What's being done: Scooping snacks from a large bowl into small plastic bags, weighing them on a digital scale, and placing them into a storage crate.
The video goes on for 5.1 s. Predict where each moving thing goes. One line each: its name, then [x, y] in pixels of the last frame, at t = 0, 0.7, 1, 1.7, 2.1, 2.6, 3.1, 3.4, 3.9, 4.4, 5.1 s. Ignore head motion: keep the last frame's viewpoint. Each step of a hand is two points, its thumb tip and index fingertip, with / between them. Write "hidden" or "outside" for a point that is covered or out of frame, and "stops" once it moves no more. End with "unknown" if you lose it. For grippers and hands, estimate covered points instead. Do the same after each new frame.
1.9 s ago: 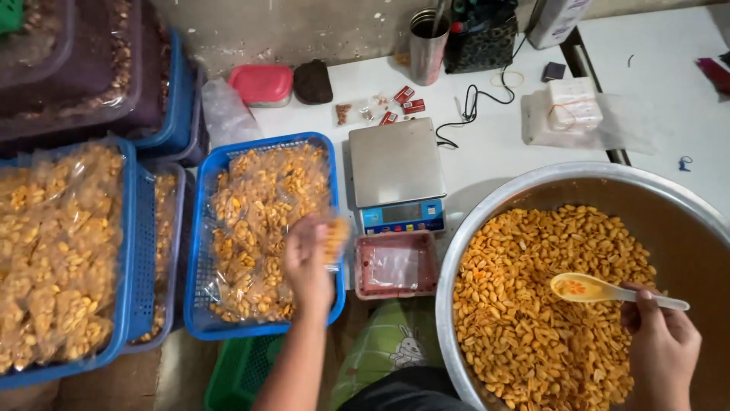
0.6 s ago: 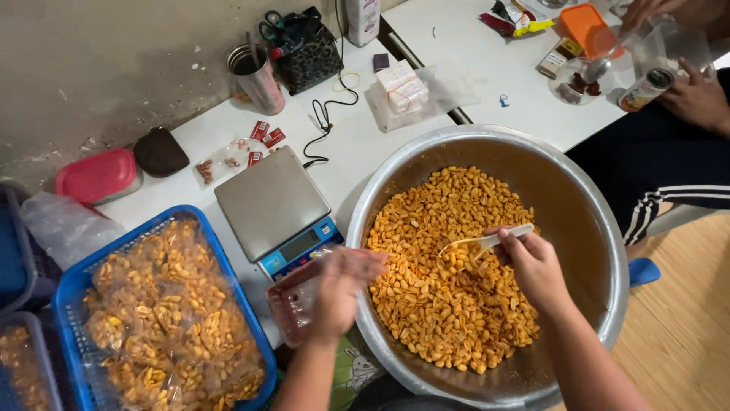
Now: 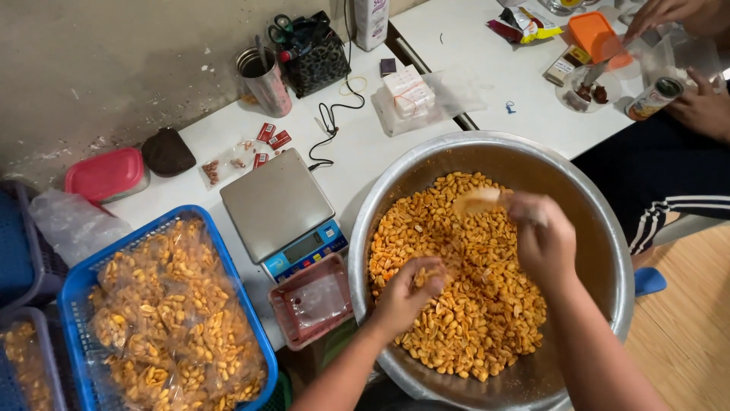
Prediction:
white plastic spoon: [496, 202] [470, 256] [467, 249] [471, 238] [459, 243] [512, 239] [504, 239] [503, 242] [502, 262] [492, 259] [502, 242]
small clear snack bag: [431, 277] [274, 224] [274, 224] [274, 224] [274, 224] [291, 234] [309, 244] [386, 270] [416, 288] hidden hidden
small clear snack bag: [318, 300] [318, 300] [317, 293] [409, 290] [426, 271] [286, 185] [265, 199] [265, 199] [265, 199] [268, 192] hidden
left hand: [442, 283]/[443, 265] [319, 280]/[321, 267] [310, 272]/[312, 270] [426, 282]/[426, 280] [428, 287]/[435, 261] [291, 181]/[292, 179] [296, 242]/[292, 238] [375, 259]/[373, 246] [407, 270]/[404, 272] [289, 216]/[286, 196] [150, 331]/[142, 328]
right hand: [529, 211]/[511, 215] [484, 246]/[472, 252] [484, 240]/[472, 242] [500, 234]/[480, 233] [489, 254]/[464, 243] [533, 241]/[522, 233] [526, 239]/[516, 232] [526, 242]/[514, 237] [516, 260]/[506, 258] [511, 251]/[499, 254] [524, 231]/[512, 228]

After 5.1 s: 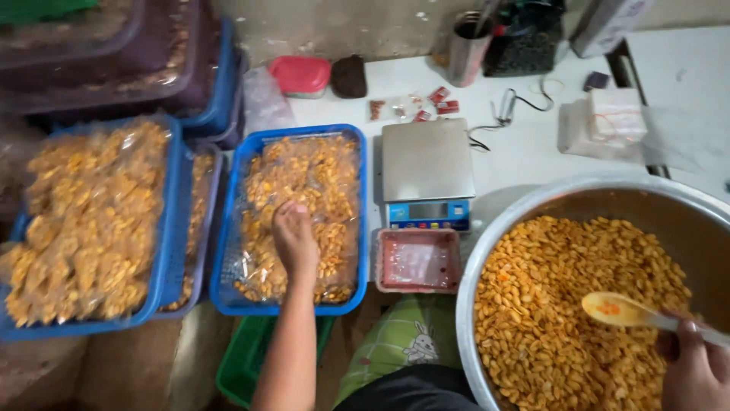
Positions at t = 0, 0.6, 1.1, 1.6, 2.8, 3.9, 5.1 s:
white plastic spoon: [650, 319] [604, 303] [639, 301] [691, 283] [628, 320] [663, 296] [668, 307]
small clear snack bag: hidden [434, 260] [540, 276] [579, 299] [434, 176] [434, 176] [560, 315]
small clear snack bag: hidden hidden hidden hidden [433, 255] [556, 305] [447, 153]
left hand: [301, 209]/[293, 204] [419, 241]/[418, 240] [523, 270]/[528, 283] [565, 325]/[572, 295] [424, 224]/[430, 222] [556, 296]/[571, 299] [563, 337]/[578, 300]
right hand: [688, 322]/[674, 312] [616, 300]/[597, 313] [673, 298]/[648, 298] [718, 308]/[693, 302] [660, 326]/[638, 317] [709, 302]/[676, 290] [710, 319]/[682, 304]

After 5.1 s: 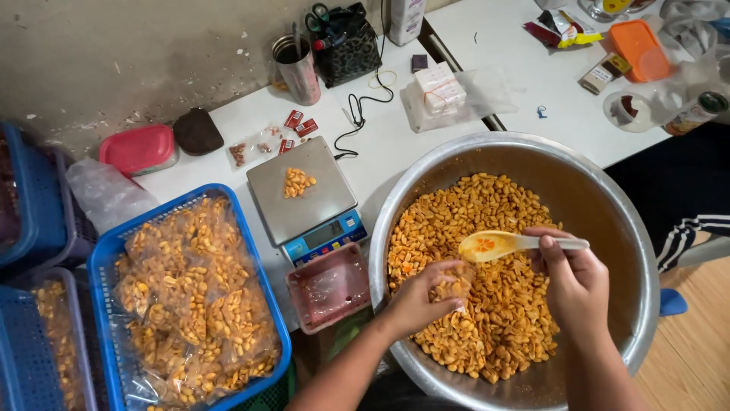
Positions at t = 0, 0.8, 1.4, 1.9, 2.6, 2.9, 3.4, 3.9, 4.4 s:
white plastic spoon: [518, 242] [542, 250] [554, 255] [562, 257] [527, 254] [523, 251] [532, 255] [533, 258] [545, 261]
small clear snack bag: [452, 285] [302, 175] [286, 203] [315, 214] [380, 237] [452, 290] [364, 247] [290, 211] [290, 211]
small clear snack bag: [299, 183] [378, 239] [440, 283] [306, 192] [283, 185] [283, 185] [283, 185] [417, 246] [452, 282]
left hand: [462, 303]/[462, 264] [321, 184]/[303, 166] [433, 264]/[449, 256] [298, 185]/[300, 182] [400, 243]/[400, 242] [457, 311]/[468, 271] [320, 211]/[311, 195] [397, 228]/[403, 228] [443, 267]/[446, 265]
right hand: [545, 239]/[526, 234] [569, 245]/[552, 240] [582, 251]/[565, 246] [590, 252]/[574, 247] [553, 252]/[537, 247] [549, 252]/[536, 244] [554, 252]/[542, 247] [556, 253]/[542, 249] [571, 259]/[557, 253]

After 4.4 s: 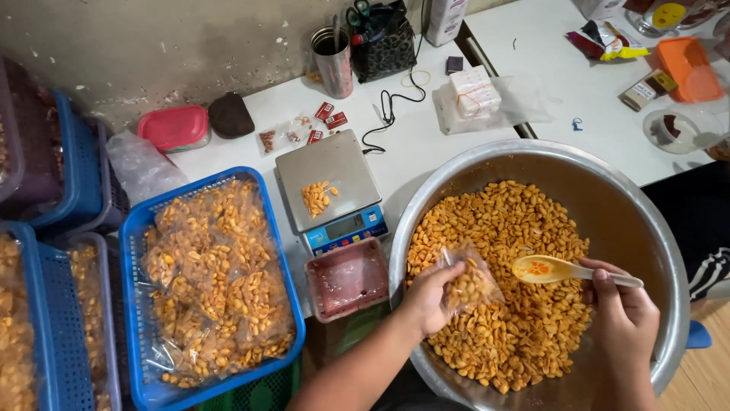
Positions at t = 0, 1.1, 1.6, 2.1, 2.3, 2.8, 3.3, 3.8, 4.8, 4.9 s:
white plastic spoon: [570, 271] [576, 252] [569, 275] [562, 299] [552, 291] [554, 272] [562, 247] [531, 281] [535, 261] [537, 258]
small clear snack bag: [317, 198] [349, 243] hidden hidden hidden hidden hidden hidden hidden hidden
small clear snack bag: [470, 283] [349, 236] hidden hidden hidden hidden hidden hidden hidden hidden
small clear snack bag: hidden hidden hidden [352, 274] [355, 272] [443, 281] [486, 280] [338, 193] stops
small clear snack bag: hidden hidden hidden hidden hidden hidden hidden hidden [394, 265] [425, 283]
left hand: [463, 267]/[465, 266] [325, 232]/[327, 227] [211, 319]/[221, 309] [345, 282]/[345, 277] [337, 264]/[343, 260] [436, 276]/[447, 278] [493, 297]/[494, 275] [347, 203]/[338, 181] [385, 247]/[396, 255] [429, 266]/[433, 274]
right hand: [598, 270]/[583, 264] [605, 241]/[591, 238] unknown

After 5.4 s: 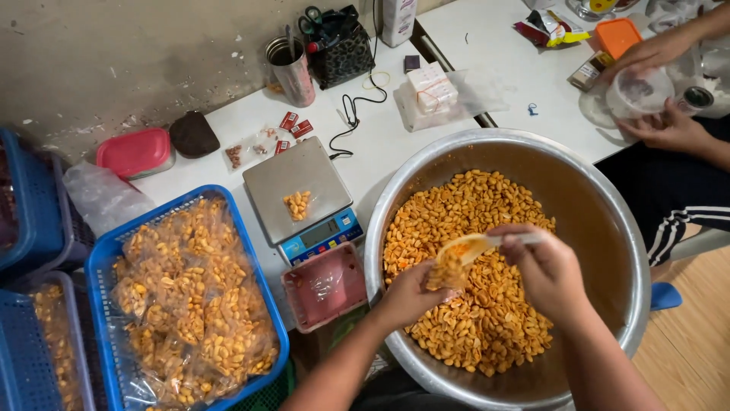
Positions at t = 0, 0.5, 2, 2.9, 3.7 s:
white plastic spoon: [488, 242] [533, 236] [527, 231] [553, 250] [564, 258]
small clear snack bag: [298, 205] hidden [449, 282] [291, 209] [291, 209]
small clear snack bag: [447, 273] [328, 181] [290, 187] [411, 243] [447, 302]
left hand: [451, 299]/[447, 271] [328, 183]/[334, 182] [457, 285]/[456, 261] [391, 226]/[394, 225] [438, 264]/[450, 272]
right hand: [504, 237]/[491, 233] [558, 229]/[542, 228] [552, 224]/[535, 221] [579, 244]/[564, 240] [589, 253]/[575, 248]

